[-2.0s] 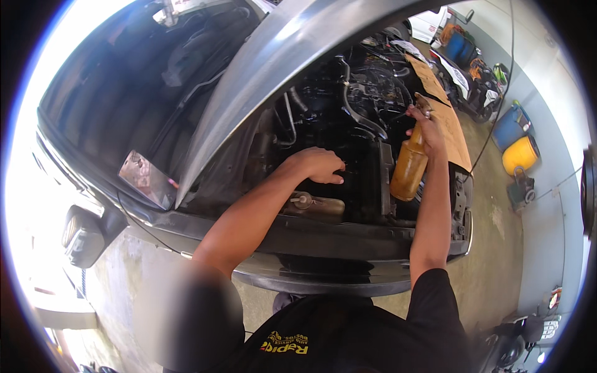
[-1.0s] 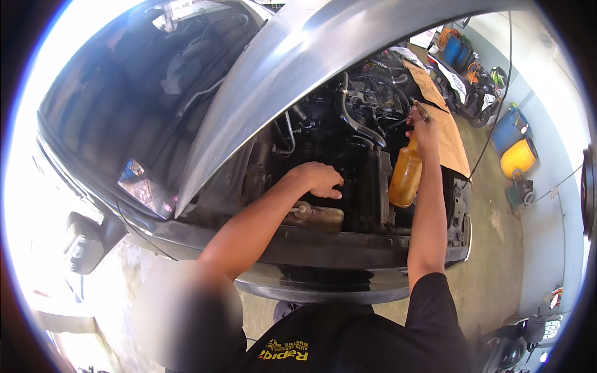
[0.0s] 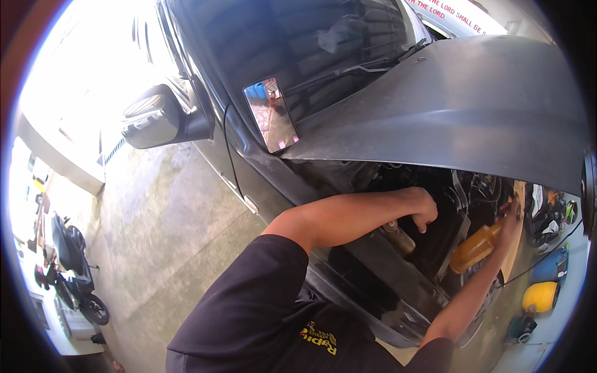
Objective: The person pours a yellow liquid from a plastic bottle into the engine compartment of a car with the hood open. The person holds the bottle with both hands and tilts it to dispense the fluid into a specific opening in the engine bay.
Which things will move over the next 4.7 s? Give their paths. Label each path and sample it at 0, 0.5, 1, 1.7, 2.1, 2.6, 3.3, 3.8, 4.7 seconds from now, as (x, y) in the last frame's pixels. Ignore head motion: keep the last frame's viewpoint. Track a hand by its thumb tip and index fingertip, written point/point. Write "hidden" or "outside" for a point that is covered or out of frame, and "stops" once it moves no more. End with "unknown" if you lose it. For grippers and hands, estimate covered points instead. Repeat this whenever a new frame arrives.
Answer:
plastic spray bottle of yellow liquid: (479, 244) (474, 244) (474, 247) (470, 256) (467, 257) (469, 261) (480, 255) (452, 215) (434, 218)
left hand: (421, 234)/(421, 222) (415, 233)/(415, 222) (413, 232)/(417, 221) (414, 233)/(417, 221) (414, 232)/(417, 220) (415, 232)/(417, 222) (436, 233)/(439, 218) (459, 227)/(456, 190) (441, 225)/(439, 202)
right hand: (518, 197)/(508, 200) (512, 195)/(506, 193) (514, 196)/(502, 207) (507, 202)/(499, 206) (500, 203)/(494, 208) (508, 207)/(497, 216) (518, 194)/(509, 202) (488, 166)/(485, 161) (458, 154)/(452, 168)

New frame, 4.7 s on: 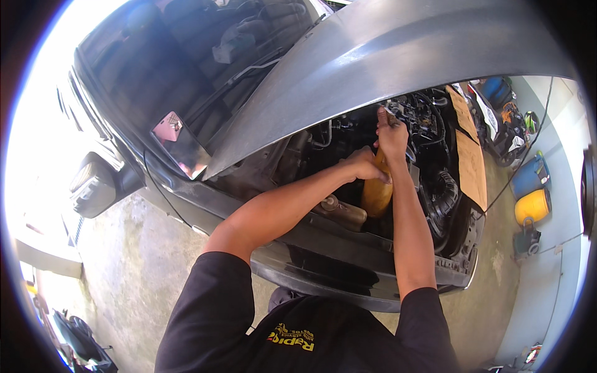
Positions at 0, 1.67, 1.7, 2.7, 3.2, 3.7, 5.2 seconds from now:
left hand: (388, 182)/(380, 161) (389, 184)/(379, 152) (389, 183)/(379, 151) (390, 179)/(387, 148) (389, 179)/(374, 145) (389, 180)/(374, 147) (373, 182)/(367, 163)

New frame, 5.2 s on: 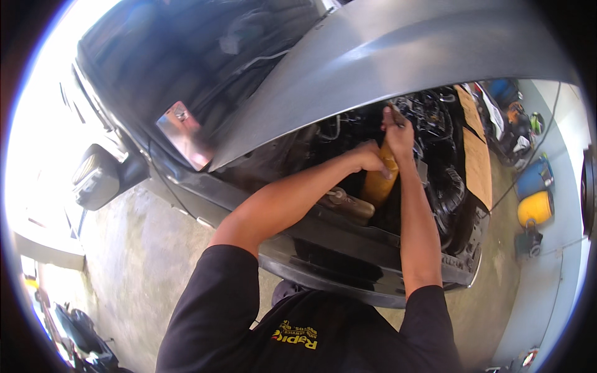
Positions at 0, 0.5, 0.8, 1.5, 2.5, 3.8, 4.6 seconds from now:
right hand: (384, 108)/(385, 114) (397, 110)/(391, 119) (385, 110)/(383, 120) (385, 110)/(387, 125) (393, 109)/(391, 117) (387, 110)/(387, 119) (392, 111)/(392, 120)

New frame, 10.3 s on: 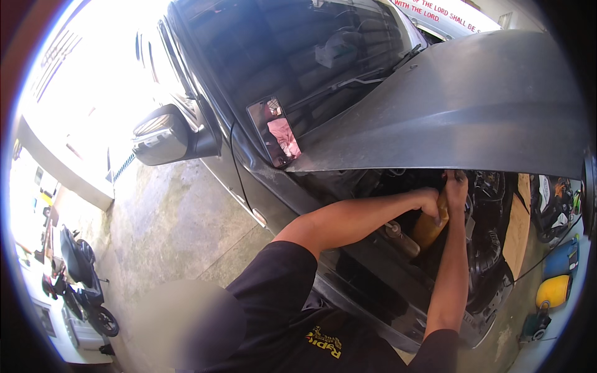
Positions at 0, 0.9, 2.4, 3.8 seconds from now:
right hand: (451, 166)/(447, 173) (448, 158)/(445, 166) (451, 163)/(451, 160) (446, 159)/(445, 163)

